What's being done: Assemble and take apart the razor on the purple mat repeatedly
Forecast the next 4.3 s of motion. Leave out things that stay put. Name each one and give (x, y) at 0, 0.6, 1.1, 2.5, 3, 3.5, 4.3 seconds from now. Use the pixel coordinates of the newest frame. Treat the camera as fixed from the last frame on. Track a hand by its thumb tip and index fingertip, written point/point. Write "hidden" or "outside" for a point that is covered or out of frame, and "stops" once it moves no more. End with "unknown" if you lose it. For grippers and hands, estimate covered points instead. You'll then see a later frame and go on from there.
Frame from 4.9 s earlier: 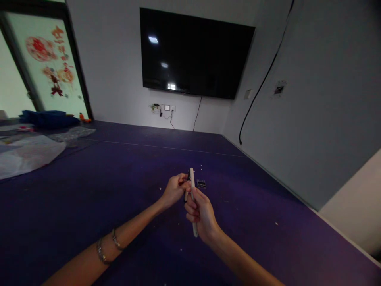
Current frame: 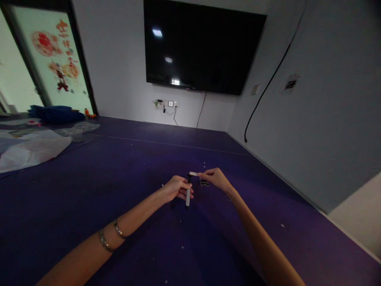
grey and black razor handle: (188, 194) (189, 194) (189, 194) (186, 186) (183, 180) (184, 184) (185, 187)
white toothbrush: (204, 176) (203, 178) (204, 175) (212, 166) (215, 162) (208, 180) (197, 196)
left hand: (193, 186)/(191, 187) (193, 186)/(191, 187) (193, 187)/(191, 188) (192, 179)/(189, 180) (188, 172)/(186, 172) (190, 177)/(189, 177) (191, 180)/(190, 180)
right hand: (199, 173)/(202, 180) (199, 175)/(201, 181) (198, 173)/(201, 179) (209, 166)/(207, 164) (214, 161)/(210, 160) (206, 169)/(206, 174) (196, 186)/(199, 189)

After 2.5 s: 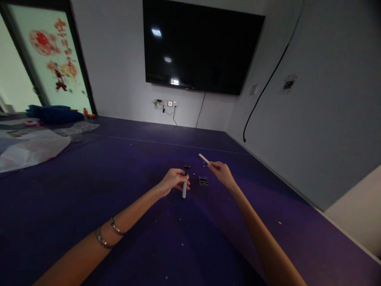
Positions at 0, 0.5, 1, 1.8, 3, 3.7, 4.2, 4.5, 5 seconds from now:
white toothbrush: (211, 165) (214, 161) (207, 178) (196, 195) stops
black razor cartridge: hidden hidden hidden hidden hidden (203, 174) (202, 170) (197, 168) (192, 166)
left hand: (191, 177)/(189, 179) (187, 171)/(186, 171) (189, 176)/(188, 176) (191, 179)/(190, 179) (192, 182)/(191, 182) (192, 183)/(191, 183) (191, 184)/(190, 181) (194, 184)/(190, 181) (197, 182)/(194, 183)
right hand: (208, 165)/(206, 163) (213, 160)/(209, 160) (206, 168)/(205, 173) (195, 185)/(198, 188) (206, 180)/(203, 180) (207, 176)/(203, 176) (207, 173)/(203, 170) (203, 171)/(198, 168) (200, 169)/(193, 167)

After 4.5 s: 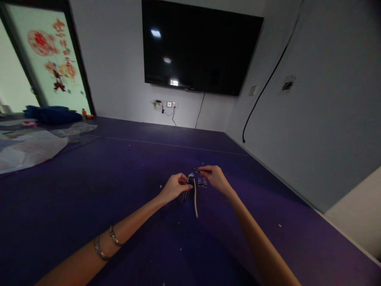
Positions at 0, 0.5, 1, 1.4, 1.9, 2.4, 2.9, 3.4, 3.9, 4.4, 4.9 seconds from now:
grey and black razor handle: (186, 192) (186, 190) (186, 190) (187, 192) (186, 193) (180, 185) (181, 178) (189, 183) (189, 195) stops
black razor cartridge: (196, 169) (191, 168) (190, 169) (189, 171) (189, 172) (188, 165) (180, 158) (189, 167) (190, 182) stops
left hand: (192, 187)/(188, 183) (195, 184)/(192, 185) (194, 184)/(191, 184) (196, 186)/(190, 190) (196, 186)/(190, 190) (190, 177)/(186, 174) (184, 168)/(187, 167) (180, 165)/(181, 170) (175, 167)/(177, 169) (174, 177)/(175, 173) (181, 180)/(178, 176)
right hand: (202, 172)/(197, 170) (198, 171)/(192, 169) (198, 172)/(191, 170) (196, 173)/(190, 172) (197, 174)/(190, 174) (195, 171)/(191, 167) (184, 177)/(183, 179) (190, 180)/(192, 188) (189, 191)/(191, 193) (193, 186)/(198, 191) (200, 182)/(203, 187)

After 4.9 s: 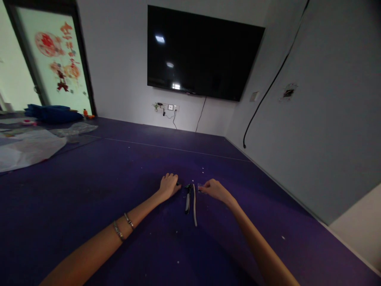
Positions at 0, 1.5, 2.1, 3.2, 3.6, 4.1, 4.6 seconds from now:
dark razor cartridge: (179, 185) (192, 180) (189, 181) (204, 185) stops
left hand: (180, 185)/(178, 181) (189, 180)/(194, 178) (185, 181)/(188, 183) (199, 191)/(202, 184) stops
right hand: (200, 188)/(203, 193) (196, 184)/(197, 178) (194, 182)/(191, 181) (208, 185)/(206, 185) (207, 187)/(205, 187) stops

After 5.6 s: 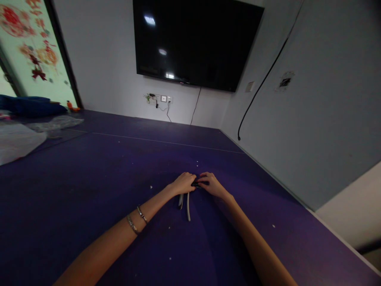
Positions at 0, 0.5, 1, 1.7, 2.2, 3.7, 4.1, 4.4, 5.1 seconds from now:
grey and black razor handle: (181, 199) (181, 199) (181, 199) (181, 199) (181, 199) (185, 181) (212, 185) (238, 197) (239, 197)
white toothbrush: (188, 202) (188, 202) (188, 202) (188, 202) (188, 202) (188, 202) (188, 199) (189, 199) (188, 193)
black razor cartridge: (181, 181) (181, 181) (181, 181) (181, 181) (181, 181) (187, 166) (212, 169) (234, 181) (231, 183)
left hand: (195, 186)/(196, 183) (195, 186)/(198, 174) (178, 172)/(178, 164) (149, 174)/(149, 169) (149, 174)/(148, 169) (186, 182)/(182, 186) (193, 194)/(185, 197) (191, 197)/(186, 198) (188, 190)/(185, 195)
right hand: (200, 184)/(196, 182) (204, 179)/(200, 175) (209, 180)/(205, 176) (209, 180)/(205, 176) (209, 180)/(205, 176) (190, 172)/(190, 175) (212, 177)/(209, 178) (235, 189)/(234, 190) (235, 188)/(231, 187)

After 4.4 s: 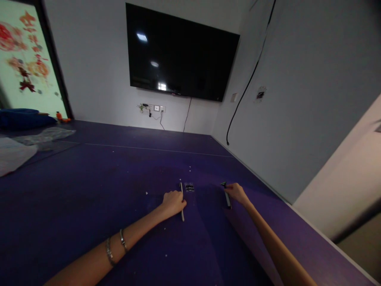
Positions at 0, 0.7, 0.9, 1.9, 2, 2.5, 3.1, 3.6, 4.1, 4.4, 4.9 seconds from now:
white toothbrush: (182, 202) (181, 196) (190, 193) (242, 198) (239, 198) stops
clear tray of razor cartridges: (189, 188) (189, 188) (189, 188) (191, 188) (191, 188) (190, 187) (212, 195) (242, 192) stops
left hand: (184, 201)/(180, 202) (182, 194)/(179, 199) (191, 192)/(188, 198) (193, 191)/(193, 181) (192, 191)/(192, 181) (190, 190)/(193, 182) (213, 202)/(215, 183) (196, 194)/(195, 182) (179, 189)/(180, 180) (165, 186)/(166, 177) (141, 188)/(142, 181)
right hand: (225, 190)/(224, 192) (225, 189)/(221, 189) (216, 186)/(214, 184) (236, 188)/(237, 193) (234, 189)/(235, 195) (233, 187)/(233, 190) (216, 204)/(210, 189) (247, 196)/(241, 185) (246, 198)/(239, 186) (236, 187)/(233, 178) (203, 198)/(202, 190)

